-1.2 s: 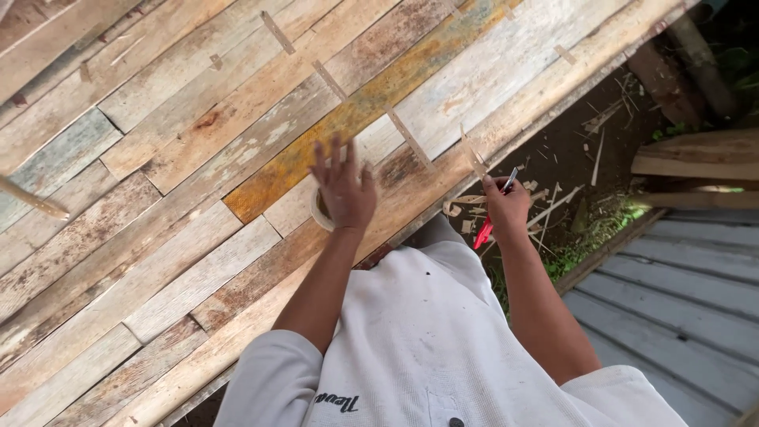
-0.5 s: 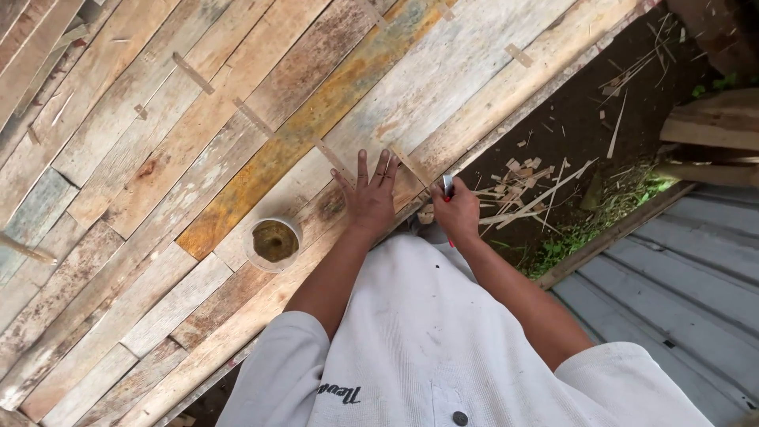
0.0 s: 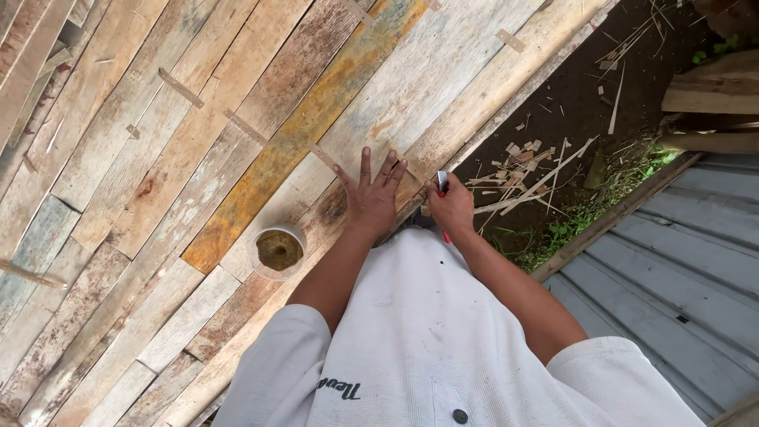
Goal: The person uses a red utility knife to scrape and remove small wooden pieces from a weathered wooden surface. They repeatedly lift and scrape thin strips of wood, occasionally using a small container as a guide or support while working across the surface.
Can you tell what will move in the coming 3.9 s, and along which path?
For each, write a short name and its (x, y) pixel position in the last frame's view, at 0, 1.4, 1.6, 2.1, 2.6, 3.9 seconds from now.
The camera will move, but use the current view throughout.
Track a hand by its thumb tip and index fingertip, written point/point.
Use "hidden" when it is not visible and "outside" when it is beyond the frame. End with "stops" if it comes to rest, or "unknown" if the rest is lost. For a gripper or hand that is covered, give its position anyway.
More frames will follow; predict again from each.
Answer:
thin wooden strip: (414, 176) (418, 179) (420, 181) (423, 183) (418, 177) (432, 192)
left hand: (393, 190)/(404, 160) (411, 188)/(409, 158) (414, 192)/(412, 160) (417, 196)/(415, 162) (401, 166)/(392, 136) (456, 137)/(446, 100)

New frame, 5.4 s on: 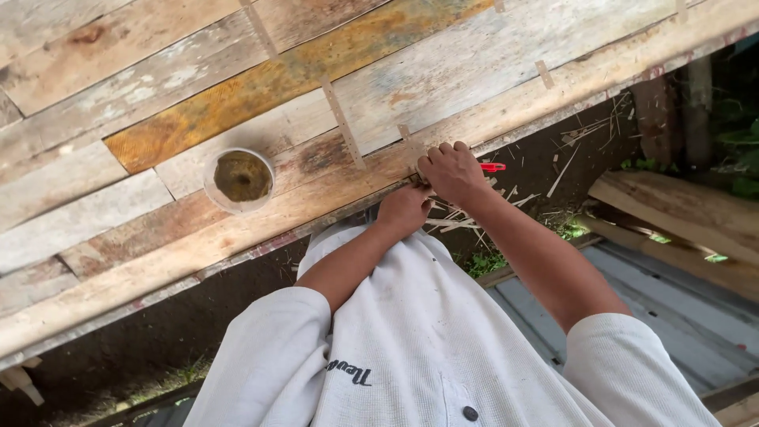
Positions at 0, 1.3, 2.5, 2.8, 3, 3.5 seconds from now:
red utility knife: (482, 167) (465, 155) (454, 189) (451, 187) (465, 171) (447, 166)
thin wooden strip: (413, 164) (423, 170) (417, 161) (436, 217) (424, 194) (384, 148)
left hand: (430, 202)/(437, 193) (442, 214)/(443, 194) (429, 211)/(418, 216) (447, 243)/(447, 244) (442, 224)/(447, 221) (380, 149)/(385, 140)
right hand: (430, 170)/(430, 167) (449, 168)/(460, 163) (427, 194)/(421, 181) (427, 190)/(422, 180) (442, 157)/(446, 153) (418, 172)/(434, 161)

